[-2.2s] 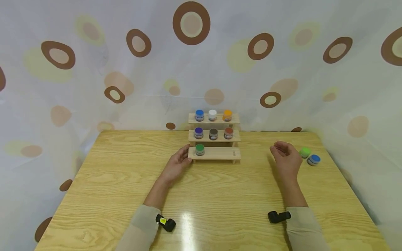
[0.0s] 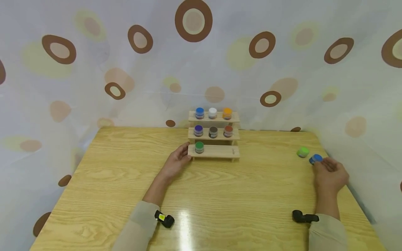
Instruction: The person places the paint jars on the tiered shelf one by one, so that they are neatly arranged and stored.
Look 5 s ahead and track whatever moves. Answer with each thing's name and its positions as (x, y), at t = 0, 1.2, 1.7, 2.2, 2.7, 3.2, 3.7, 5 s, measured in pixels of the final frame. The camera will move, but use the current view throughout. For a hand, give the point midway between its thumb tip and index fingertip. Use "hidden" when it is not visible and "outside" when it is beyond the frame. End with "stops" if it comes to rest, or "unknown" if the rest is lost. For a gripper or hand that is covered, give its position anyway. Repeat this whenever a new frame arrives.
paint jar with blue lid: (316, 160) (304, 156) (291, 155) (277, 153) (265, 149) (253, 148) (246, 148) (221, 149)
right hand: (320, 157) (306, 155) (294, 153) (280, 150) (269, 147) (257, 146) (250, 147) (226, 148)

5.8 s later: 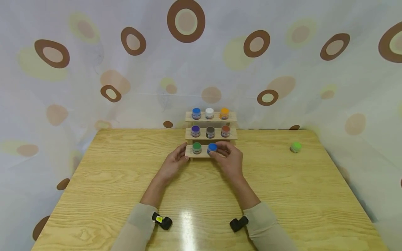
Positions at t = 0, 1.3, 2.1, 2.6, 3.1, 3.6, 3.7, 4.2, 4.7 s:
right hand: (217, 148) (218, 147) (230, 145) (241, 143) (253, 143) (265, 142) (268, 143) (286, 146) (298, 148)

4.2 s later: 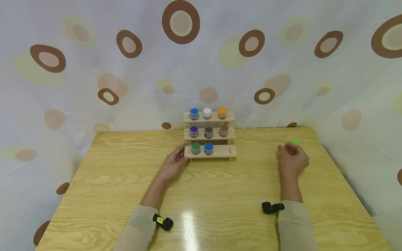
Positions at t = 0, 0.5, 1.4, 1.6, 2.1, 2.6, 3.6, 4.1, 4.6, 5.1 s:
paint jar with lime green lid: (295, 143) (295, 143) (293, 143) (292, 143) (285, 141) (275, 141) (245, 143) (236, 145) (230, 146) (227, 147)
right hand: (283, 144) (296, 145) (295, 141) (294, 141) (286, 140) (277, 139) (249, 141) (241, 144) (235, 145) (232, 146)

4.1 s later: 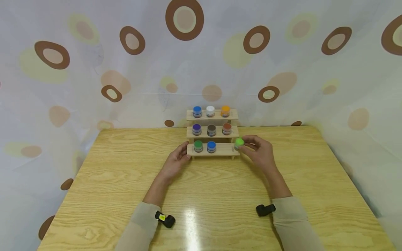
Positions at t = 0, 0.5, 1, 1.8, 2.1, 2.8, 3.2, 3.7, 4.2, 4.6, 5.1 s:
paint jar with lime green lid: (239, 144) (233, 145) (230, 145) stops
left hand: (194, 147) (194, 147) (194, 147) (194, 147) (194, 147) (194, 147) (194, 147) (192, 146) (176, 137) (182, 140) (185, 142)
right hand: (244, 142) (238, 144) (235, 145) (234, 145) (234, 145) (234, 145) (234, 145) (253, 141) (255, 141) (254, 143) (252, 142)

